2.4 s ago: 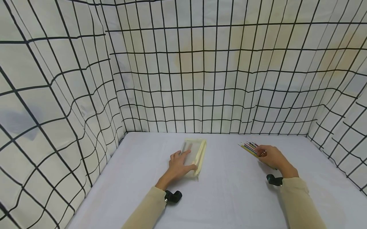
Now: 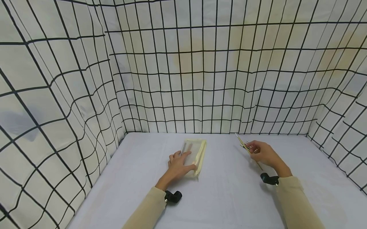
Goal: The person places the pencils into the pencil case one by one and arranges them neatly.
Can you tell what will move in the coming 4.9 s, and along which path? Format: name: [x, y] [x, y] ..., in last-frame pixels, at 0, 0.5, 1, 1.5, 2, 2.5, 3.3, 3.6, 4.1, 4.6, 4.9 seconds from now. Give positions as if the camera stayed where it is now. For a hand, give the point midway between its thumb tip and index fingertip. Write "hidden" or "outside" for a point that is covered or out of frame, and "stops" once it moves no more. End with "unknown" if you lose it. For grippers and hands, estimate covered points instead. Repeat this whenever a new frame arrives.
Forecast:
yellow pencils: [250, 153] [242, 153] [236, 154] [230, 157] [221, 160] [212, 162] [203, 161] [200, 163] hidden hidden hidden
right hand: [240, 151] [233, 150] [227, 150] [221, 153] [213, 156] [204, 158] [195, 153] [194, 153] [193, 155] [199, 151] [208, 151]

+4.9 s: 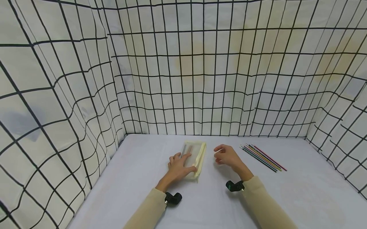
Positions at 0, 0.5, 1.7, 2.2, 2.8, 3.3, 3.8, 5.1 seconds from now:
dark green and black pencils: [260, 160] [260, 160] [260, 160] [260, 160] [252, 157] stops
right hand: [207, 152] [224, 152] [245, 154] [248, 156] [247, 158] [248, 160] [246, 159] [242, 152]

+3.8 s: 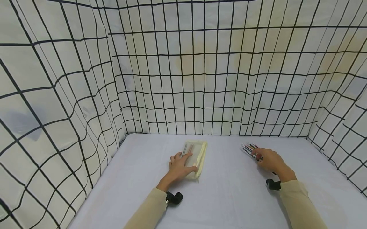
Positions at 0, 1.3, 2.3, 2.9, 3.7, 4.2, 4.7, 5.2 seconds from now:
dark green and black pencils: [255, 157] [253, 157] [245, 157] [236, 160] [219, 166] [208, 163] [204, 162] [202, 164]
right hand: [247, 159] [243, 152] [237, 152] [228, 154] [211, 159] [201, 156] [197, 154] [195, 153]

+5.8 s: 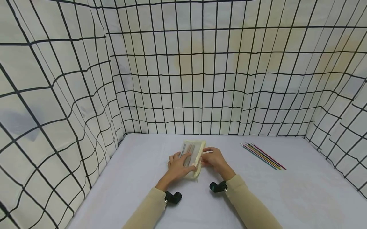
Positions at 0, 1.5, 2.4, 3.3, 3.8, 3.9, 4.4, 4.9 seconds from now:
light blue and gray pencils: [260, 158] [260, 158] [260, 158] [260, 158] [252, 156] stops
right hand: [195, 153] [232, 149] [248, 151] [249, 153] [247, 155] stops

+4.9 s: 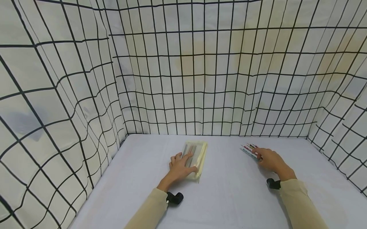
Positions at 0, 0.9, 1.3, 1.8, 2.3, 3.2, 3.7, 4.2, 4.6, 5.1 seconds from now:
light blue and gray pencils: [254, 157] [255, 156] [253, 155] [250, 156] [247, 156] [234, 158] [223, 163] [211, 164] [206, 162] [201, 165]
right hand: [248, 158] [245, 152] [244, 151] [241, 150] [238, 150] [227, 153] [215, 157] [204, 159] [198, 155] [195, 154]

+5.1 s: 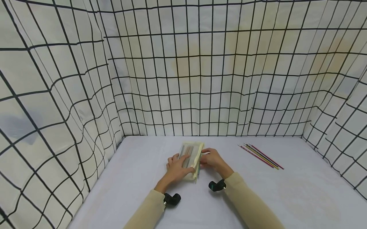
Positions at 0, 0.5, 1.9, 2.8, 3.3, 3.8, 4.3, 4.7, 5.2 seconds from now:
right hand: [193, 155] [193, 156] [223, 151] [239, 149] [243, 151] [246, 152] [247, 153] [247, 155] [247, 157]

